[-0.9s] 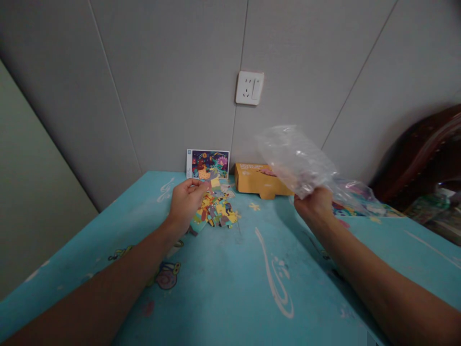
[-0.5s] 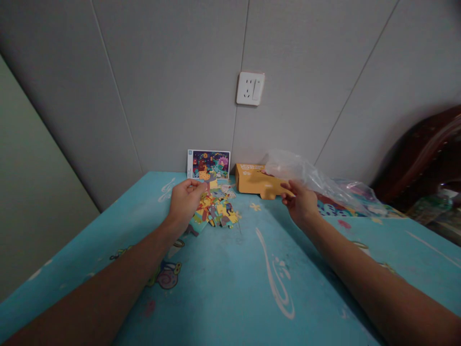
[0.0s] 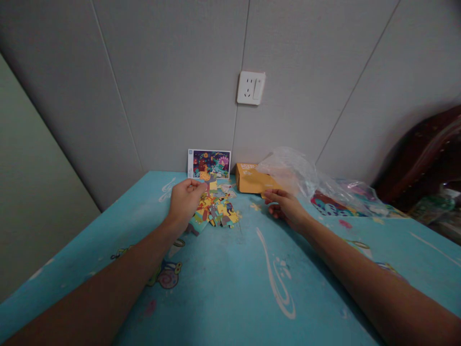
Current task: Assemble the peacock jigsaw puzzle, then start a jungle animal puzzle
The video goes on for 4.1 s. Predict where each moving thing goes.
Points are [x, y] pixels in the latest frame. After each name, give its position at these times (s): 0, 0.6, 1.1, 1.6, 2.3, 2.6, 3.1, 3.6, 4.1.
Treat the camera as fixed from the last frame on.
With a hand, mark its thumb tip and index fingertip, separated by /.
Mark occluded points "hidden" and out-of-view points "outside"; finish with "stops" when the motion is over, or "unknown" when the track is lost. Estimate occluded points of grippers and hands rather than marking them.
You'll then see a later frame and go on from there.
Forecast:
jigsaw piece with tree trunk and leopard: [210, 181] [209, 181] [234, 205] [237, 206] [236, 218] [239, 212] [234, 255] stops
left hand: [208, 186]/[203, 190] [209, 186]/[205, 190] [228, 203]/[225, 209] [229, 203]/[228, 208] [233, 204]/[226, 214] [230, 203]/[227, 209] [220, 205]/[226, 199] [215, 200]/[215, 193] [217, 204]/[218, 195]
right hand: [264, 192]/[268, 193] [286, 181]/[287, 182] [248, 207]/[246, 206] [243, 213]/[247, 220] [237, 233]/[244, 240] [245, 209]/[251, 223] [238, 249]/[244, 249] [236, 197]/[237, 208] [226, 224]/[229, 208]

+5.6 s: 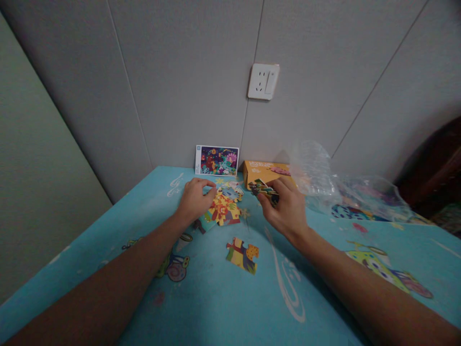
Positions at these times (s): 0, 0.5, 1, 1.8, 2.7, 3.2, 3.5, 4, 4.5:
small stack of jigsaw pieces: [262, 189] [257, 196] [257, 195] [254, 206] hidden hidden hidden hidden hidden
pile of colorful jigsaw pieces: [223, 208] [223, 208] [223, 208] [223, 208] [226, 216] [225, 220] [228, 220] [235, 230] [235, 230]
left hand: [214, 189]/[215, 188] [214, 190]/[215, 189] [214, 189]/[215, 189] [215, 193]/[215, 192] [226, 204]/[235, 193] [229, 201]/[236, 193] [226, 196]/[231, 195] [198, 176]/[190, 166] [200, 170]/[197, 170]
right hand: [262, 194]/[263, 191] [254, 204]/[257, 192] [256, 198]/[253, 184] [255, 205]/[255, 198] [232, 224]/[233, 197] [232, 224]/[230, 202] [237, 214]/[235, 204] [240, 209]/[236, 204] [254, 197]/[248, 197]

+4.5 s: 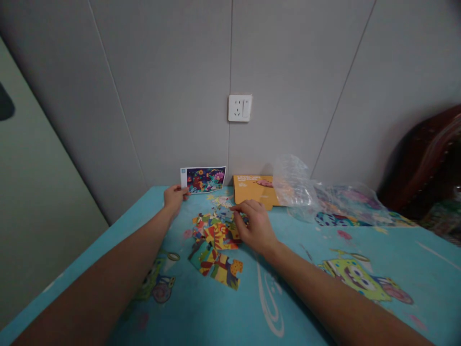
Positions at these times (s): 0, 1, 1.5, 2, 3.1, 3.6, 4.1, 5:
folded puzzle picture leaflet: [203, 180] [212, 211] [218, 207] [219, 209] [215, 220] [215, 216] [223, 204] [211, 205]
left hand: [190, 189]/[188, 189] [188, 197]/[182, 183] [184, 185]/[197, 191] [183, 188]/[204, 195] [203, 211]/[209, 196] [194, 193]/[204, 192] [181, 186]/[198, 194] [182, 185]/[192, 191]
right hand: [236, 213]/[231, 213] [235, 213]/[236, 205] [244, 205]/[248, 201] [239, 207]/[245, 201] [237, 211]/[241, 191] [239, 204]/[243, 191] [254, 201]/[243, 200] [239, 208]/[234, 201]

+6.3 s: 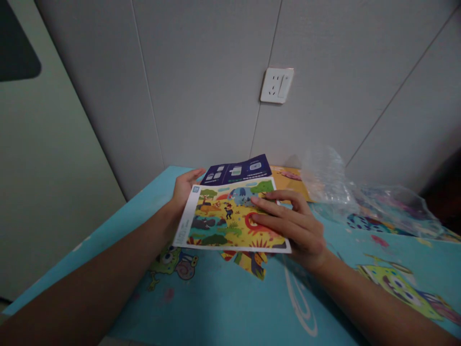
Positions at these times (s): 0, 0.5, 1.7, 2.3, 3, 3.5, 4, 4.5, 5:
folded puzzle picture leaflet: [233, 207] [231, 187] [246, 181] stops
left hand: [204, 170]/[212, 170] [205, 172]/[194, 154] [225, 193]/[227, 188] [214, 175]/[216, 160] [205, 162]/[215, 158] [207, 162]/[214, 159] [210, 176]/[204, 163] [209, 172]/[206, 167] [211, 168]/[208, 167]
right hand: [263, 235]/[259, 213] [266, 208]/[256, 187] [271, 197]/[269, 179] [279, 198]/[264, 188] [270, 198]/[261, 189] [269, 195]/[264, 192] [270, 194]/[270, 200] [269, 194]/[270, 202] [269, 196]/[266, 200]

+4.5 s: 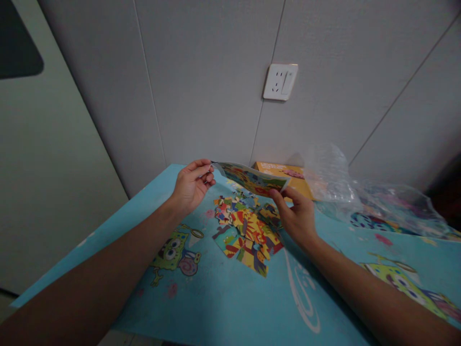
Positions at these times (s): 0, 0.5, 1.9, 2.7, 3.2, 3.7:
folded puzzle picture leaflet: [251, 179] [247, 178] [253, 179] [248, 192] [240, 192] [245, 190]
left hand: [212, 169]/[208, 164] [214, 164]/[211, 164] [206, 158]/[229, 165] [223, 185]/[226, 173] [205, 179]/[217, 172] [207, 168]/[221, 164]
right hand: [272, 192]/[273, 199] [272, 193]/[269, 197] [282, 187]/[279, 195] [268, 202]/[264, 191] stops

